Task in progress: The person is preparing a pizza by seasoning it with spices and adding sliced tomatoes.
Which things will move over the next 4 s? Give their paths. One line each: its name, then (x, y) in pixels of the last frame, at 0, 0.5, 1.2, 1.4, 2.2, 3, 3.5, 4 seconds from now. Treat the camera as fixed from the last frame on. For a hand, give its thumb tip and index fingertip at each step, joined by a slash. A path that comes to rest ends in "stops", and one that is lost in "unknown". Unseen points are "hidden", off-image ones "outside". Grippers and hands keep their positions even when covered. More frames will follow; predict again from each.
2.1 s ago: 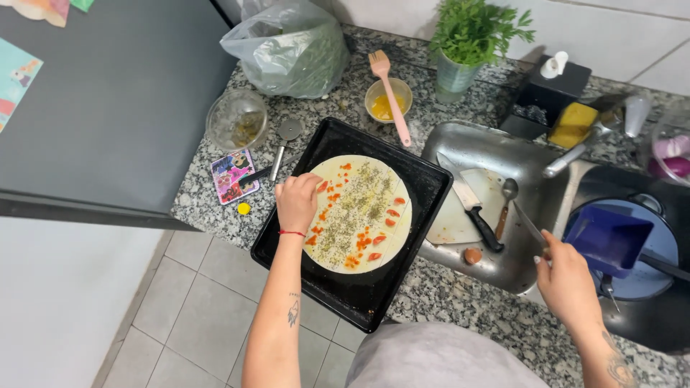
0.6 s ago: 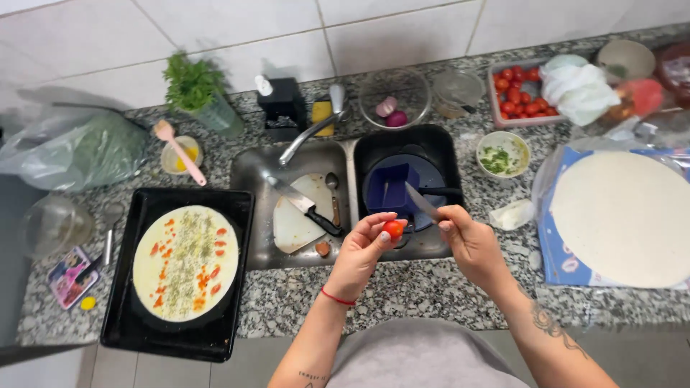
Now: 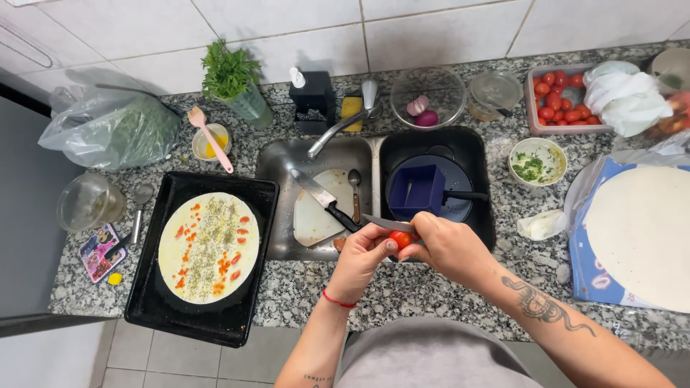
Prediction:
small paring knife: (392, 225) (385, 223) (341, 231) (328, 214) (300, 217) (304, 222) (291, 223) (307, 211)
cherry tomato: (400, 240) (393, 236) (350, 231) (309, 229) (303, 233) (306, 234) (308, 228) (303, 228)
left hand: (394, 240)/(402, 229) (387, 237)/(394, 225) (347, 237)/(346, 221) (310, 233)/(309, 219) (297, 239)/(307, 224) (300, 238)/(309, 224) (302, 233)/(308, 217) (307, 229)/(311, 223)
right hand: (400, 255)/(423, 234) (390, 250)/(412, 236) (356, 239)/(360, 243) (343, 223)/(357, 238) (310, 245)/(326, 228) (311, 243)/(333, 235) (306, 239)/(321, 236) (321, 216)/(334, 244)

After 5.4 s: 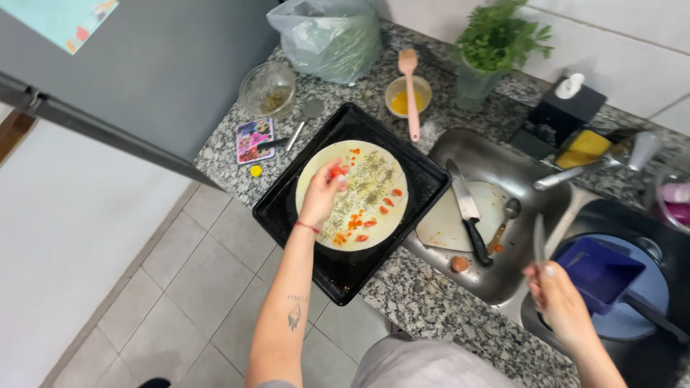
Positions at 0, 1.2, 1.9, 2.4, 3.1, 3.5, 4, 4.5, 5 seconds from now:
small paring knife: (539, 246) (526, 242) (520, 234) (514, 236) (513, 246) (556, 245) (566, 258) (504, 233) (529, 245)
cherry tomato: (337, 172) (516, 259) (524, 256) (530, 255) (499, 249) (332, 155) (325, 140) (466, 226) (527, 270)
left hand: (343, 178)/(342, 164) (509, 256)/(519, 245) (515, 253)/(521, 241) (522, 258)/(531, 244) (492, 245)/(498, 240) (339, 155)/(338, 152) (331, 145)/(331, 139) (461, 226)/(470, 212) (522, 270)/(532, 258)
right hand: (547, 269)/(529, 276) (507, 285)/(545, 271) (508, 279)/(537, 276) (527, 269)/(516, 274) (527, 249)/(525, 286) (566, 255)/(553, 287) (576, 266)/(560, 295) (496, 263)/(509, 259) (523, 286)/(553, 277)

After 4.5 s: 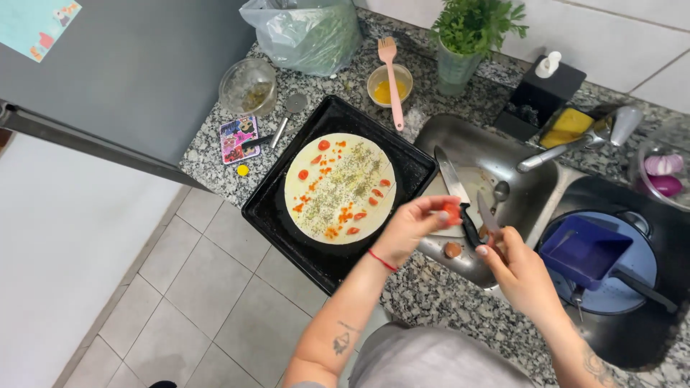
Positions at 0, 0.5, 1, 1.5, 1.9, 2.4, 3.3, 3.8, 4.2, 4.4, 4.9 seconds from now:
small paring knife: (488, 219) (512, 229) (511, 234) (512, 233) (508, 228) (507, 226) (506, 223) (510, 226) (508, 229) (492, 222) (517, 229)
cherry tomato: (451, 214) (512, 253) (517, 258) (520, 255) (522, 248) (507, 239) hidden hidden hidden (415, 211) (498, 243)
left hand: (446, 214)/(454, 200) (507, 253)/(516, 241) (512, 254)/(523, 247) (512, 253)/(524, 244) (511, 247)/(517, 237) (500, 244)/(513, 234) (303, 182)/(297, 180) (290, 183)/(286, 182) (308, 184)/(307, 177) (415, 215)/(418, 197) (495, 245)/(499, 234)
right hand: (482, 249)/(495, 244) (509, 269)/(538, 258) (509, 272)/(539, 257) (510, 266)/(542, 262) (516, 258)/(523, 255) (516, 241)/(518, 275) (518, 235)/(513, 264) (522, 237)/(514, 266) (518, 244)/(509, 267) (486, 246)/(489, 252) (504, 249)/(509, 240)

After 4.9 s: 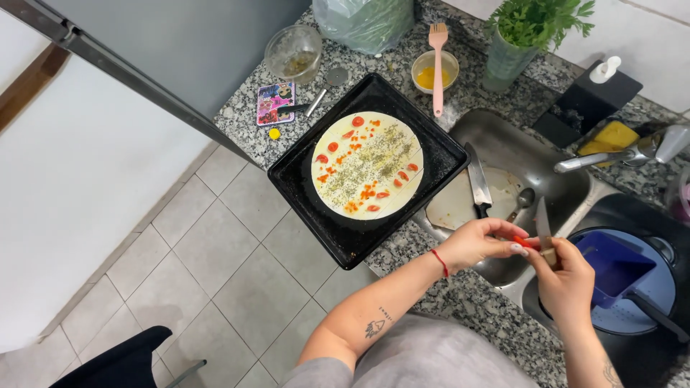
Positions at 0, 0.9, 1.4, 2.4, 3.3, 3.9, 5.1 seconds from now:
small paring knife: (544, 231) (526, 218) (521, 217) (511, 216) (508, 210) (535, 225) (489, 214)
cherry tomato: (521, 242) (532, 238) (518, 238) (492, 227) (497, 223) (519, 233) hidden
small tomato piece: hidden hidden hidden hidden (418, 158) (321, 138) (327, 139)
left hand: (517, 244)/(522, 235) (523, 241)/(523, 238) (515, 236)/(534, 231) (487, 226)/(492, 221) (416, 164)/(419, 159) (318, 138)/(314, 138) (404, 169)/(404, 166)
right hand: (526, 249)/(534, 241) (530, 243)/(518, 250) (532, 231)/(524, 263) (490, 238)/(496, 233) (497, 228)/(504, 224) (520, 239)/(527, 240) (484, 231)/(487, 222)

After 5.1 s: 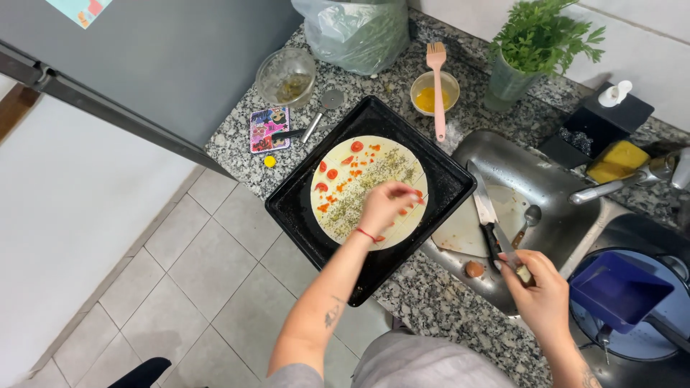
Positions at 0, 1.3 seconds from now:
small paring knife: (508, 249) (545, 304)
small tomato piece: (416, 195) (356, 159)
left hand: (414, 199)/(413, 196) (496, 295)/(521, 287)
right hand: (504, 267)/(507, 257) (562, 337)/(560, 314)

